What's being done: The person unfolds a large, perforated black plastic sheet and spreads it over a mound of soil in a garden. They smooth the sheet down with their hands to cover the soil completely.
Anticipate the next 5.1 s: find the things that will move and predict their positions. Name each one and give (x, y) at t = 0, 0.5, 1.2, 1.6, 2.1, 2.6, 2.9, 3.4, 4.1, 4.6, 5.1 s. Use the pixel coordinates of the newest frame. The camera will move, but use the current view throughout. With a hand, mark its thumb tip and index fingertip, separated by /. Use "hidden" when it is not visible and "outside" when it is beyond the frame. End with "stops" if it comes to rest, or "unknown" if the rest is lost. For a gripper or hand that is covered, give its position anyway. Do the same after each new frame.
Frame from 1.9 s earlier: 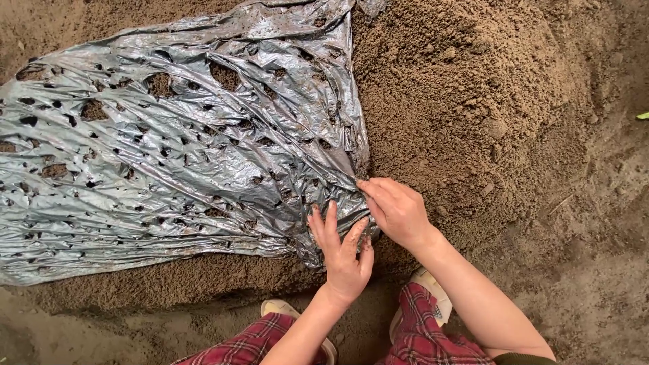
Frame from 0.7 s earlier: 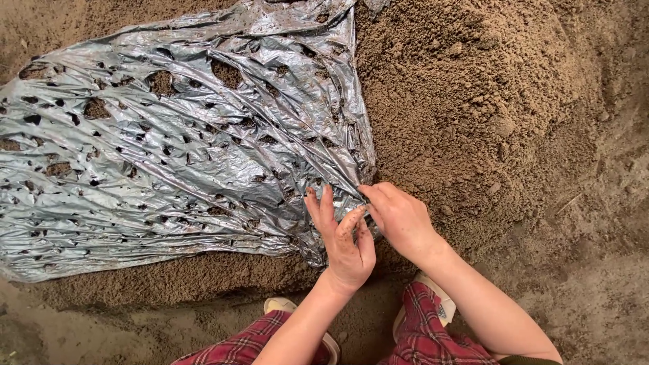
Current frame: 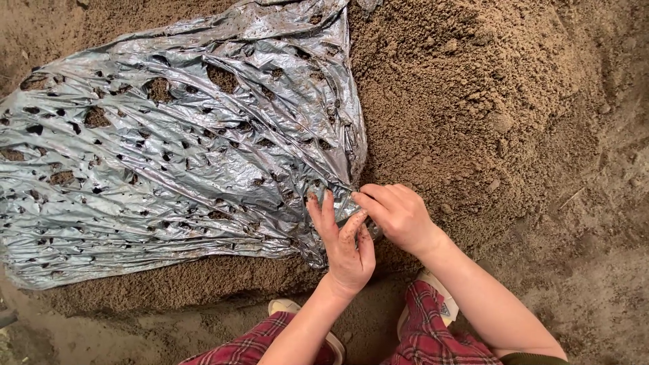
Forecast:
large perforated black plastic sheet: (190, 154) (189, 154) (187, 153) (187, 150) (185, 151) (184, 149) (186, 149) (186, 151) (193, 153) (172, 165) (172, 163)
left hand: (356, 221)/(364, 207) (360, 214)/(367, 201) (386, 199)/(417, 200) (396, 180)/(431, 170) (402, 156)/(436, 140) (401, 140)/(441, 122) (396, 147)/(424, 115) (368, 145)/(374, 114) (357, 252)/(339, 227) (348, 251)/(341, 249) (348, 260)/(347, 257)
right hand: (362, 204)/(356, 196) (365, 210)/(353, 195) (360, 213)/(343, 207) (369, 213)/(355, 206) (398, 206)/(389, 201) (374, 221)/(365, 216) (376, 223)/(368, 218) (380, 221)/(363, 212) (420, 182)/(418, 158) (403, 157)/(407, 137) (345, 92)/(359, 94)

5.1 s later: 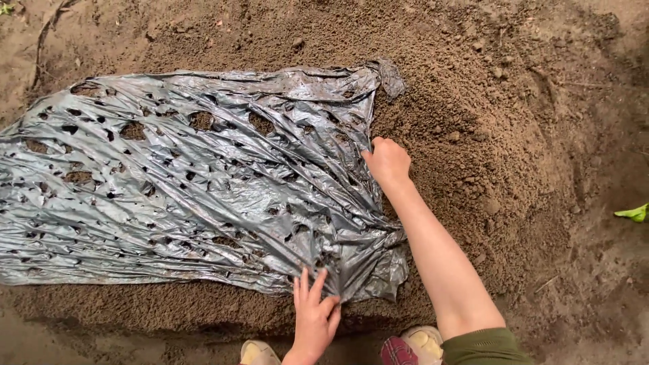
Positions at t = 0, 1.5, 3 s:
large perforated black plastic sheet: (198, 182) (237, 194) (271, 189)
left hand: (338, 306)/(337, 302) (379, 327)/(376, 323) (417, 322)/(430, 316)
right hand: (361, 152)/(372, 156) (434, 160)/(438, 179) (466, 265)/(462, 266)

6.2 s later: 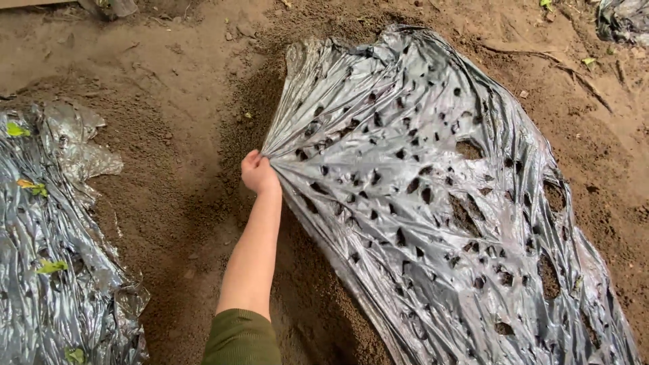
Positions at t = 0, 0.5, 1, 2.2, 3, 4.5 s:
large perforated black plastic sheet: (446, 203) (448, 218) (443, 265) (434, 272) (458, 290) outside
left hand: (268, 158)/(258, 150) (299, 166)/(285, 155) (353, 292)/(359, 274) (346, 309)/(353, 306) outside/(411, 349) outside

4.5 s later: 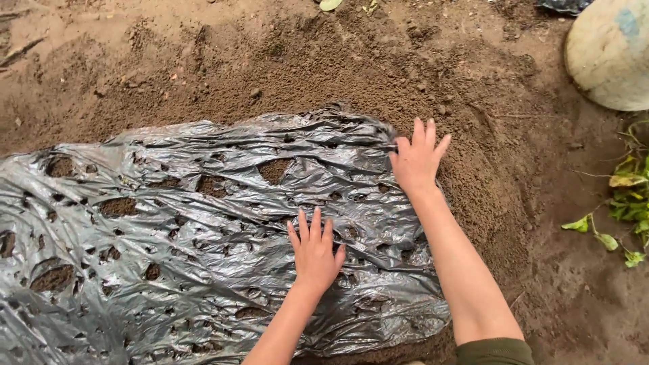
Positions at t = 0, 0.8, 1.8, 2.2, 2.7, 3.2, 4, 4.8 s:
large perforated black plastic sheet: (203, 248) (204, 243) (267, 229) (267, 223) (230, 241) (218, 250) stops
left hand: (341, 246)/(329, 222) (340, 249)/(325, 222) (349, 308)/(339, 275) (362, 348)/(359, 316) outside/(348, 354) outside outside outside
right hand: (392, 154)/(401, 139) (380, 106)/(381, 103) (438, 204)/(448, 200) (442, 282)/(453, 281) (455, 294)/(469, 277) (421, 316)/(426, 307) (428, 308)/(439, 292) (428, 304)/(441, 299)

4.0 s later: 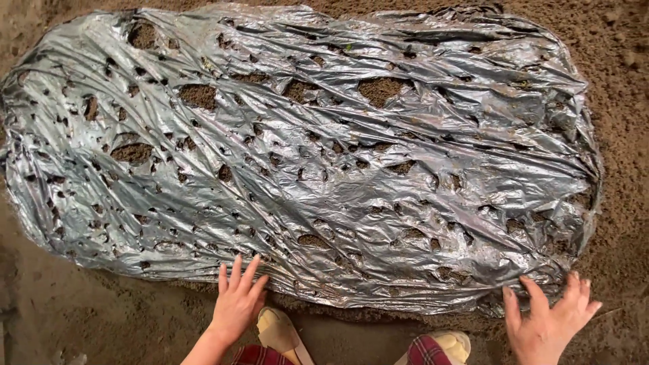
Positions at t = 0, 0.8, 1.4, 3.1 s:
large perforated black plastic sheet: (294, 162) (291, 161) (288, 163) (274, 152)
left hand: (265, 292)/(268, 276) (267, 295)/(263, 292) (299, 289)/(283, 292) (313, 328)/(279, 274)
right hand: (506, 290)/(526, 278) (510, 286)/(527, 286) (515, 295)/(525, 315) (467, 280)/(513, 258)

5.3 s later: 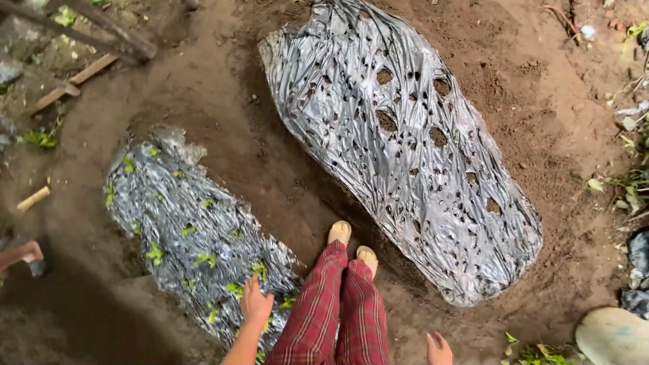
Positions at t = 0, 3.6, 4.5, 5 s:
right hand: (427, 331)/(433, 334) (195, 169)/(195, 177) (277, 120)/(284, 127) (304, 80)/(315, 81)

